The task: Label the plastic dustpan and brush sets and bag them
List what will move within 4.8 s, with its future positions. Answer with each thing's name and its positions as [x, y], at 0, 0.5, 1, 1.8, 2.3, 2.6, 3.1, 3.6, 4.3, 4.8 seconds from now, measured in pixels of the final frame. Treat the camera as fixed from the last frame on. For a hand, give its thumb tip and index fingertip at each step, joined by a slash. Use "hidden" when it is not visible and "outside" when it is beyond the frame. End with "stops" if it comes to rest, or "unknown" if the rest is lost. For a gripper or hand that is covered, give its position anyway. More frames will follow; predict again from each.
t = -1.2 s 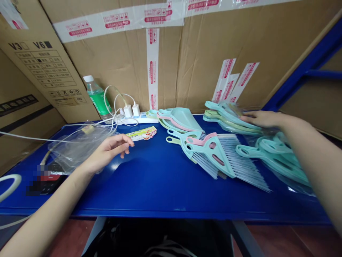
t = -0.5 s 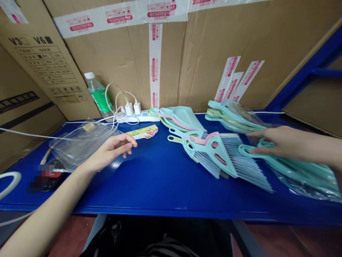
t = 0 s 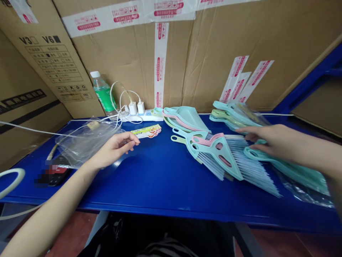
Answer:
teal plastic dustpan: [189, 117] [189, 117] [189, 117] [189, 117] [189, 117] [193, 115] [193, 114] [149, 122] [157, 171] [158, 179]
teal hand brush with blue-grey bristles: [234, 158] [234, 158] [234, 158] [234, 158] [239, 166] [239, 167] [233, 168] [207, 157] [174, 159] [158, 155]
left hand: [139, 144]/[138, 146] [120, 137]/[121, 134] [123, 146]/[123, 139] [134, 148]/[139, 142] [156, 139]/[160, 137] [182, 126]/[184, 124] [187, 121]/[185, 123] [145, 139]/[143, 142] [135, 139]/[128, 150] [142, 148]/[141, 155]
right hand: [245, 140]/[228, 134] [188, 142]/[179, 137] [181, 150]/[169, 152] [209, 136]/[207, 141] [208, 151]/[214, 149] [205, 150]/[207, 150] [201, 146]/[197, 144] [198, 138]/[198, 133] [158, 158]/[154, 156] [140, 167]/[133, 165]

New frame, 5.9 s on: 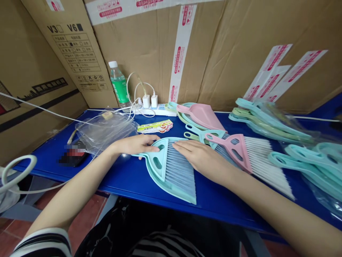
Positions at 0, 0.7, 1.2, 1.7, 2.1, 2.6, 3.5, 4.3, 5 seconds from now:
teal plastic dustpan: [171, 170] [173, 175] [173, 176] [174, 176] [174, 175] [172, 174] stops
left hand: [162, 152]/[161, 149] [163, 158]/[164, 154] [163, 159]/[164, 154] [163, 160]/[164, 154] [161, 160]/[164, 154] [158, 160]/[162, 153] stops
right hand: [183, 151]/[168, 148] [181, 147]/[182, 155] [182, 146]/[183, 153] [185, 148]/[184, 154] [187, 149]/[185, 155] [192, 149]/[188, 154] [182, 153]/[168, 154] [178, 150]/[181, 157] [175, 152]/[170, 148]

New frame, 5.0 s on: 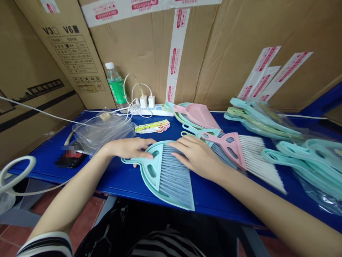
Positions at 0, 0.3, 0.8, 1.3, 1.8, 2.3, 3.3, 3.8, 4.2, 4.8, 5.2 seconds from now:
yellow-green printed label card: [152, 126] [152, 126] [152, 126] [152, 126] [152, 126] [152, 126] [155, 127] [162, 136] [166, 138] [168, 172] [177, 173]
left hand: [155, 159]/[157, 152] [155, 159]/[157, 153] [154, 159]/[158, 152] [154, 159]/[157, 153] [153, 159]/[157, 152] [144, 136]/[147, 130] [139, 131]/[144, 131] [146, 129]/[148, 133] [152, 130]/[152, 135] [164, 148]/[161, 152] [162, 144]/[166, 151]
right hand: [172, 151]/[168, 148] [172, 151]/[172, 155] [172, 150]/[168, 152] [174, 149]/[174, 153] [177, 148]/[176, 154] [177, 149]/[176, 155] [178, 149]/[178, 155] [178, 150]/[178, 155] [181, 150]/[179, 155] [171, 159]/[166, 137] [181, 158]/[169, 156]

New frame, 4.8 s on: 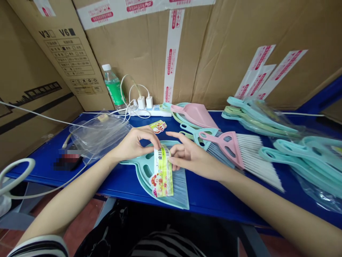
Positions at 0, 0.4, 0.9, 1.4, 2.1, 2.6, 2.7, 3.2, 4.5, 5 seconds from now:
yellow-green printed label card: [162, 173] [173, 173] [173, 175] [171, 173] [172, 173] [174, 173] [173, 172] [172, 173] [168, 173] [169, 174]
left hand: [161, 148]/[158, 153] [159, 145]/[163, 151] [159, 147]/[162, 152] [157, 145]/[160, 150] [157, 145]/[160, 151] stops
right hand: [168, 160]/[163, 137] [178, 158]/[167, 156] [175, 160]/[168, 155] [175, 160]/[167, 153] [186, 167]/[166, 154] [189, 168]/[170, 155] [190, 168]/[170, 154] [181, 161]/[171, 153] [177, 170]/[165, 161] [180, 176]/[165, 162]

